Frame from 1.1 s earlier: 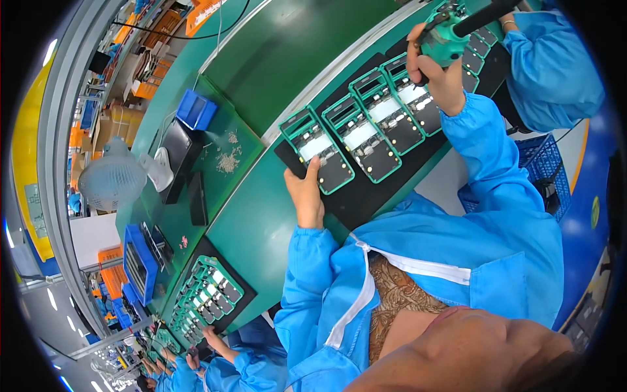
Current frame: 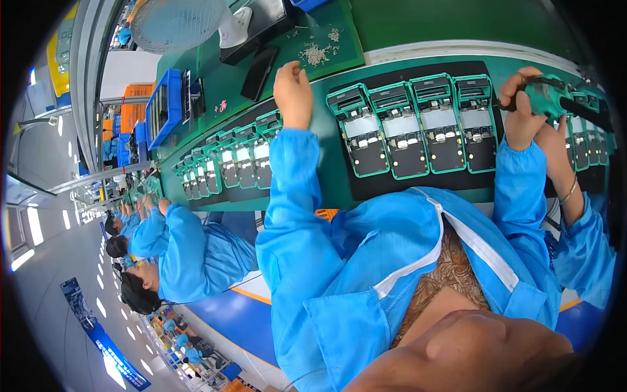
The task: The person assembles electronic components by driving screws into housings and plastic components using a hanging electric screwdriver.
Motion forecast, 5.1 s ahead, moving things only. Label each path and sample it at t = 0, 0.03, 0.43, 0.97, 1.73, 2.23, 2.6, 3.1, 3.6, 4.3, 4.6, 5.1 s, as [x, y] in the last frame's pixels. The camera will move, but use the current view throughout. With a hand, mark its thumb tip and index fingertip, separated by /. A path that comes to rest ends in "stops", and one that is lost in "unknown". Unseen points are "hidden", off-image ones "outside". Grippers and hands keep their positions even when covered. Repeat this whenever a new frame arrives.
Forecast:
green hanging electric screwdriver: [539, 97] [539, 96] [543, 98] [559, 113] [545, 105] [549, 97] [545, 94] [533, 88] [537, 98] [529, 126] [501, 92] [493, 80]
left hand: [306, 73]/[298, 66] [305, 72]/[298, 65] [304, 63]/[301, 62] [466, 122]/[467, 116] [372, 62]/[367, 54] [302, 59]/[297, 57] [300, 58]/[294, 57] [300, 56]/[297, 52] [392, 83]/[390, 78] [452, 138]/[446, 133] [431, 111]/[424, 93] [316, 73]/[313, 75]
right hand: [513, 85]/[517, 69] [514, 86]/[518, 68] [515, 93]/[523, 70] [560, 136]/[529, 76] [532, 117]/[518, 73] [536, 104]/[526, 68] [527, 100]/[521, 67] [514, 95]/[508, 70] [523, 103]/[514, 73] [529, 167]/[499, 94] [472, 100]/[466, 70] [469, 91]/[466, 64]

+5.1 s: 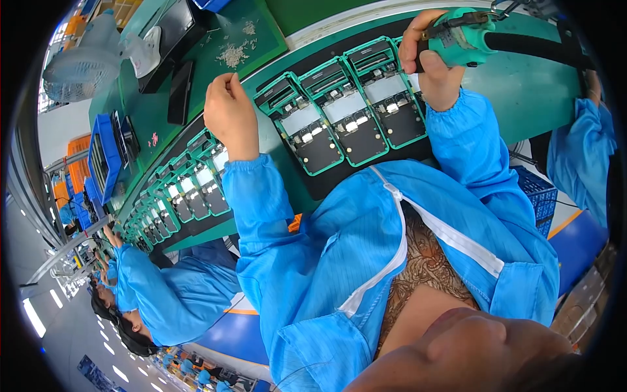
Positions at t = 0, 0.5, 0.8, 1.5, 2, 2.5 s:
green hanging electric screwdriver: [455, 38] [450, 37] [463, 49] [459, 84] [427, 87] [406, 54]
left hand: [235, 77]/[233, 79] [219, 71]/[216, 71] [225, 58]/[223, 60] [344, 104]/[344, 92] [361, 113]/[353, 109] [225, 72]/[223, 72]
right hand: [427, 57]/[415, 23] [417, 50]/[408, 27] [435, 58]/[423, 28] [462, 136]/[403, 43] [413, 138]/[368, 52] [367, 83]/[360, 44]

